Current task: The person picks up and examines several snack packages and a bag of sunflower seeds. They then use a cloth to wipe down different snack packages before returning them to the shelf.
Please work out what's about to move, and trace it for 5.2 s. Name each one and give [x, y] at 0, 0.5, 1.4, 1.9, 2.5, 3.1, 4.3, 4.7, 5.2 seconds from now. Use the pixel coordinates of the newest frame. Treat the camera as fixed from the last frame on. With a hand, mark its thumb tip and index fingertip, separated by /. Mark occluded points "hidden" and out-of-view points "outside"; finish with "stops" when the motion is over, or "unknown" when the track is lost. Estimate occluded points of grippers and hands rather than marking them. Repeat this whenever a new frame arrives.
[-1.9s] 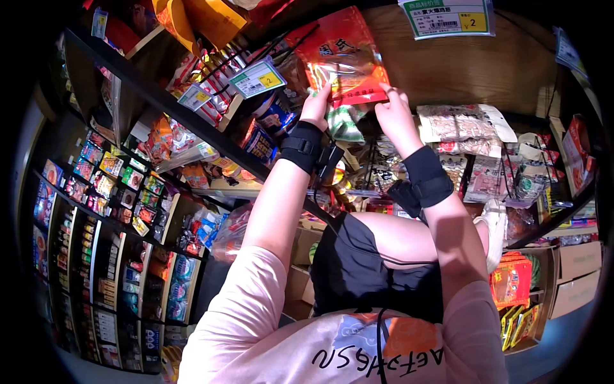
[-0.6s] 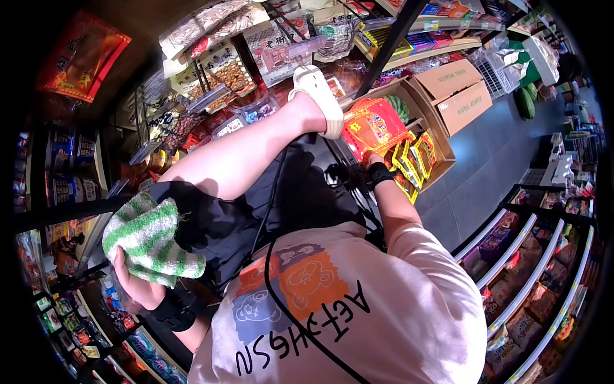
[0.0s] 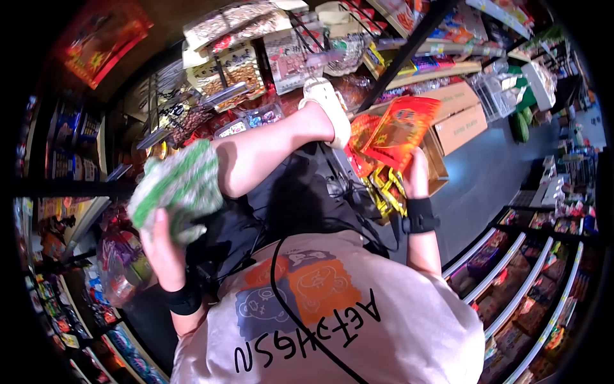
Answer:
green and white striped cloth: [178, 190] [271, 168] [113, 203] [60, 221] hidden hidden hidden [36, 134] [80, 60]
red snack packet: [401, 132] [239, 112] [220, 202] [200, 153] [118, 71] [70, 98] [67, 97] [86, 44] [112, 12]
left hand: [159, 216]/[160, 200] [305, 227]/[302, 199] [191, 248]/[212, 227] [49, 229]/[49, 199] unknown
right hand: [414, 150]/[407, 144] [310, 194]/[291, 164] [234, 238]/[237, 178] [231, 183]/[225, 154] [143, 85]/[147, 68] [82, 114]/[86, 95] [78, 110]/[81, 97] [93, 59]/[93, 53] [122, 25]/[122, 22]

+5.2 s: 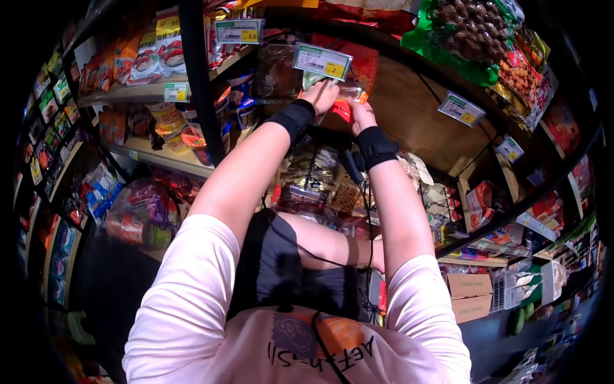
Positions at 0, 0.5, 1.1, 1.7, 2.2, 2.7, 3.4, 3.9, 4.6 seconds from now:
green and white striped cloth: [313, 83] [308, 205] [330, 261] [331, 263] [333, 264] [399, 293] [356, 294] [315, 292] [270, 188]
red snack packet: [350, 79] [334, 91] [334, 91] [334, 91] [334, 91] [334, 91] [334, 91] [334, 91] hidden
red snack packet: hidden hidden [404, 294] [400, 293] [410, 288] [402, 267] [377, 270] [344, 220] [307, 128]
left hand: [334, 90]/[333, 88] [279, 192]/[304, 184] [311, 245]/[322, 238] [312, 248]/[321, 241] [315, 253]/[323, 245] [382, 326]/[400, 310] [331, 269]/[354, 267] [312, 251]/[317, 233] [277, 158]/[283, 142]
right hand: [348, 98]/[348, 95] [426, 243]/[433, 233] [399, 317]/[399, 314] [386, 305]/[384, 306] [406, 302]/[406, 300] [421, 309]/[416, 293] [412, 307]/[407, 286] [382, 270]/[382, 253] [358, 97]/[332, 74]

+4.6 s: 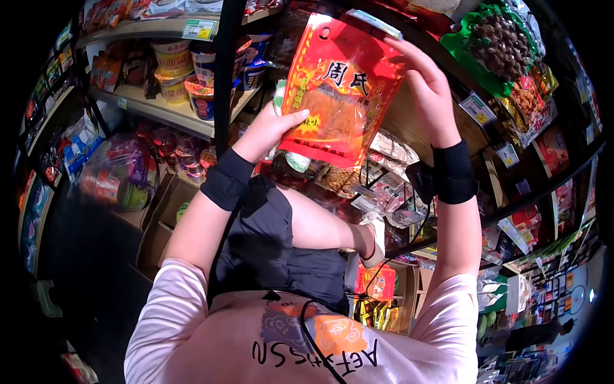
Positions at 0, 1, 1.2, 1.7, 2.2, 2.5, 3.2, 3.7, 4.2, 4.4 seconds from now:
green and white striped cloth: [290, 144] [306, 121] [312, 106] [310, 91] [278, 124] [287, 220] [332, 235] [338, 245] [346, 245] [372, 235]
red snack packet: [338, 91] [348, 78] [354, 65] [351, 54] [351, 76] stops
red snack packet: [375, 281] [375, 281] [375, 281] [375, 281] [375, 281] [375, 281] [375, 281] [375, 280] [405, 278] [418, 272]
left hand: [307, 112]/[312, 99] [321, 84]/[327, 80] [329, 72]/[332, 70] [327, 63]/[313, 69] [281, 105]/[285, 107] [277, 184]/[285, 180] [330, 221]/[326, 213] [338, 232]/[332, 221] [341, 234]/[340, 228] [363, 256]/[363, 242]
right hand: [408, 72]/[390, 45] [365, 88]/[353, 71] [356, 95]/[349, 71] [353, 94]/[351, 74] [413, 171]/[410, 152] [419, 267]/[421, 257] [363, 292]/[360, 291] [354, 294]/[354, 291] [407, 294]/[405, 293] [428, 301]/[426, 293]

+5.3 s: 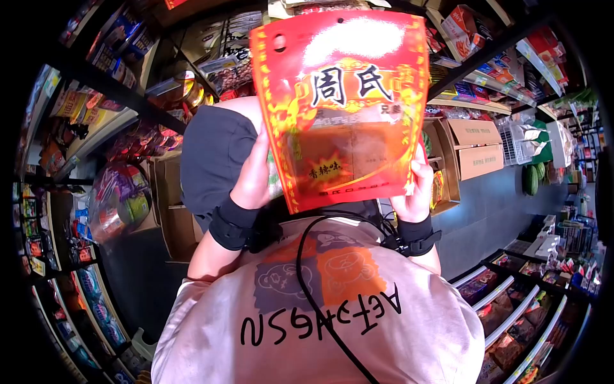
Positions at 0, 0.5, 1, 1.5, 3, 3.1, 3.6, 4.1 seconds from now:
green and white striped cloth: [274, 175] [283, 182] [293, 189] [275, 184] [252, 138] [238, 154] [152, 96] [112, 35]
red snack packet: [341, 110] [294, 160] [359, 110] [348, 109] [320, 157] [327, 132] [238, 50] outside
left hand: [264, 126]/[292, 117] [252, 159]/[289, 149] [299, 178]/[307, 156] [285, 169]/[294, 157] [246, 151]/[261, 151] [236, 149]/[255, 146] [181, 96]/[189, 70] [131, 26]/[137, 12]
right hand: [412, 161]/[397, 134] [331, 181]/[324, 156] [370, 143]/[371, 125] [366, 160]/[370, 134] [335, 197]/[331, 170] [347, 198]/[348, 165] [290, 73]/[293, 41] unknown

